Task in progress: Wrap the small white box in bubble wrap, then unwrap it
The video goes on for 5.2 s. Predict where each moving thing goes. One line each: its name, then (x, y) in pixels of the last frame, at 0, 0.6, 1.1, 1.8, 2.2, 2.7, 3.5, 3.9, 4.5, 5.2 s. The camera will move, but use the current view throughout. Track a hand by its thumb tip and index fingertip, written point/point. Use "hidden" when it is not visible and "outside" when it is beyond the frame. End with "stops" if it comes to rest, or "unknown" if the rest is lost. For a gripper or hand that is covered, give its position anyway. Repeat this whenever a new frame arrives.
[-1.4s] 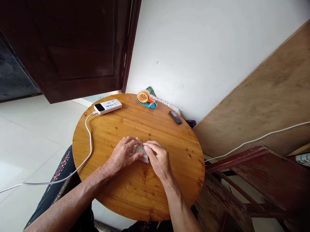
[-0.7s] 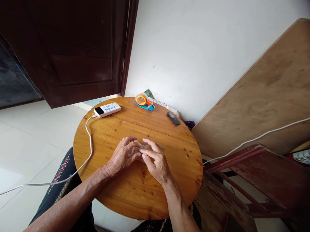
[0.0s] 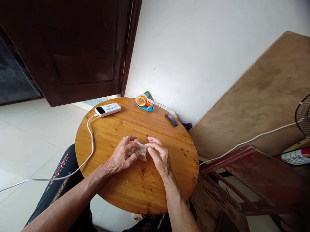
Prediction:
left hand: (136, 153)/(141, 149) (132, 146)/(136, 144) (126, 143)/(129, 139) (127, 143)/(129, 139) (129, 146)/(131, 140) (134, 148)/(134, 138) (134, 149)/(135, 138) (135, 149)/(136, 138) (135, 149)/(136, 137) (139, 155)/(141, 134)
right hand: (148, 148)/(144, 148) (153, 142)/(151, 142) (157, 141)/(153, 141) (158, 141)/(155, 141) (154, 143)/(153, 141) (145, 154)/(143, 146) (146, 149)/(144, 144) (143, 153)/(142, 146) (146, 139)/(145, 141) (153, 125)/(151, 129)

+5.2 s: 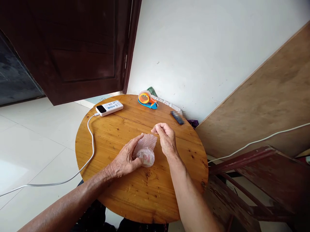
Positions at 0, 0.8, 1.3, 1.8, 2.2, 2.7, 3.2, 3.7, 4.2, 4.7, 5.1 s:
pinkish bubble wrap sheet: (145, 151) (148, 153) (143, 155) (144, 153) (146, 151) (145, 149) (144, 148) (142, 143) (144, 142) (145, 143) (141, 155)
small white box: hidden hidden hidden (146, 164) (143, 155) stops
left hand: (143, 158)/(144, 136) (144, 149)/(148, 147) (138, 144)/(139, 135) (136, 141)/(139, 135) (131, 137)/(135, 134) (137, 143)/(134, 140) (130, 138)/(127, 139) (128, 135)/(124, 134) (130, 142)/(131, 134) (140, 164)/(144, 167) (129, 210)/(135, 203)
right hand: (157, 125)/(155, 130) (164, 127)/(164, 129) (152, 135)/(153, 142) (154, 136)/(156, 141) (157, 135)/(158, 140) (151, 135)/(151, 138) (155, 131)/(155, 138) (159, 130)/(158, 137) (160, 131)/(160, 138) (160, 131)/(158, 136) (158, 132)/(158, 135)

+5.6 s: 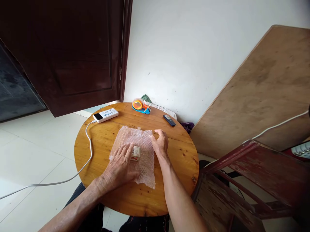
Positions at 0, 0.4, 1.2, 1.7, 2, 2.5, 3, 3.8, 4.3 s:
small white box: (136, 153) (136, 153) (164, 146) (163, 151) (163, 151) (163, 151) (163, 151) (163, 151) (165, 149)
left hand: (134, 171)/(134, 145) (131, 178)/(132, 148) (132, 180)/(134, 151) (135, 176)/(138, 154) (140, 175)/(140, 156) (137, 176)/(139, 155) (136, 175)/(138, 155) (136, 170)/(140, 152) (136, 170)/(139, 153)
right hand: (153, 136)/(154, 131) (152, 135)/(151, 132) (163, 150)/(163, 140) (157, 138)/(157, 133) (146, 132)/(149, 135) (141, 123)/(143, 125) (143, 127)/(145, 126) (147, 121)/(147, 121) (162, 149)/(165, 137)

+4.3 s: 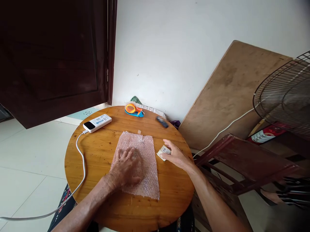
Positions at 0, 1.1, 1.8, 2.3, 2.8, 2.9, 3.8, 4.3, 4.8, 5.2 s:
pinkish bubble wrap sheet: (137, 163) (137, 163) (136, 164) (140, 155) (138, 152) (139, 152) (140, 156) stops
small white box: (164, 153) (137, 159) (136, 160) (139, 163) stops
left hand: (139, 180)/(139, 161) (129, 187)/(128, 172) (121, 188)/(125, 191) (129, 157)/(131, 161) (134, 157)/(131, 158) (134, 156)/(132, 159) (136, 160)/(132, 161) (136, 159)/(132, 161) (136, 159)/(132, 161) (136, 159)/(135, 156)
right hand: (161, 153)/(161, 141) (141, 165)/(139, 154) (142, 167)/(139, 152) (152, 163)/(145, 147) (142, 156)/(143, 158) (141, 156)/(143, 158) (142, 160)/(146, 160) (142, 158)/(146, 159) (142, 158)/(146, 159) (144, 156)/(144, 156)

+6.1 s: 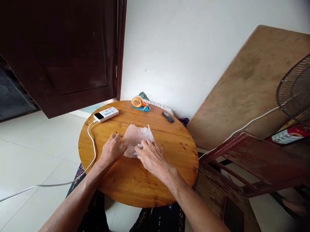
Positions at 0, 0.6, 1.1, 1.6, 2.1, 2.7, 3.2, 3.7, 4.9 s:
pinkish bubble wrap sheet: (138, 140) (138, 140) (143, 138) (147, 145) (147, 145) (147, 144) (146, 143) stops
left hand: (126, 143)/(123, 137) (130, 145)/(130, 147) (142, 149)/(141, 148) (140, 151)/(141, 154) (142, 151)/(142, 151) (142, 152)/(142, 152) (144, 151)/(143, 151) (139, 151)/(144, 141) (140, 153)/(145, 142)
right hand: (141, 154)/(138, 152) (140, 154)/(138, 153) (141, 154)/(139, 147) (157, 152)/(152, 146) (148, 154)/(148, 147) (153, 152)/(154, 150) (148, 145)/(150, 138) (148, 153)/(146, 138) (148, 139)/(150, 139)

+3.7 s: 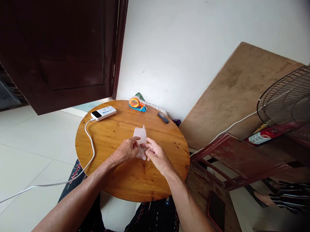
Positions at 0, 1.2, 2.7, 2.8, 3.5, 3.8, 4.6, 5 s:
pinkish bubble wrap sheet: (140, 142) (141, 142) (142, 152) (141, 155) (140, 154) (140, 152) (140, 149) (139, 149)
left hand: (136, 149)/(141, 140) (137, 152)/(142, 141) (138, 151)/(141, 142) (137, 157)/(143, 146) (138, 151)/(135, 154) (142, 149)/(141, 148) (140, 151)/(138, 136) (138, 147)/(135, 135)
right hand: (145, 152)/(144, 138) (145, 139)/(146, 138) (143, 151)/(142, 150) (142, 158)/(141, 151) (141, 152)/(140, 156) unknown

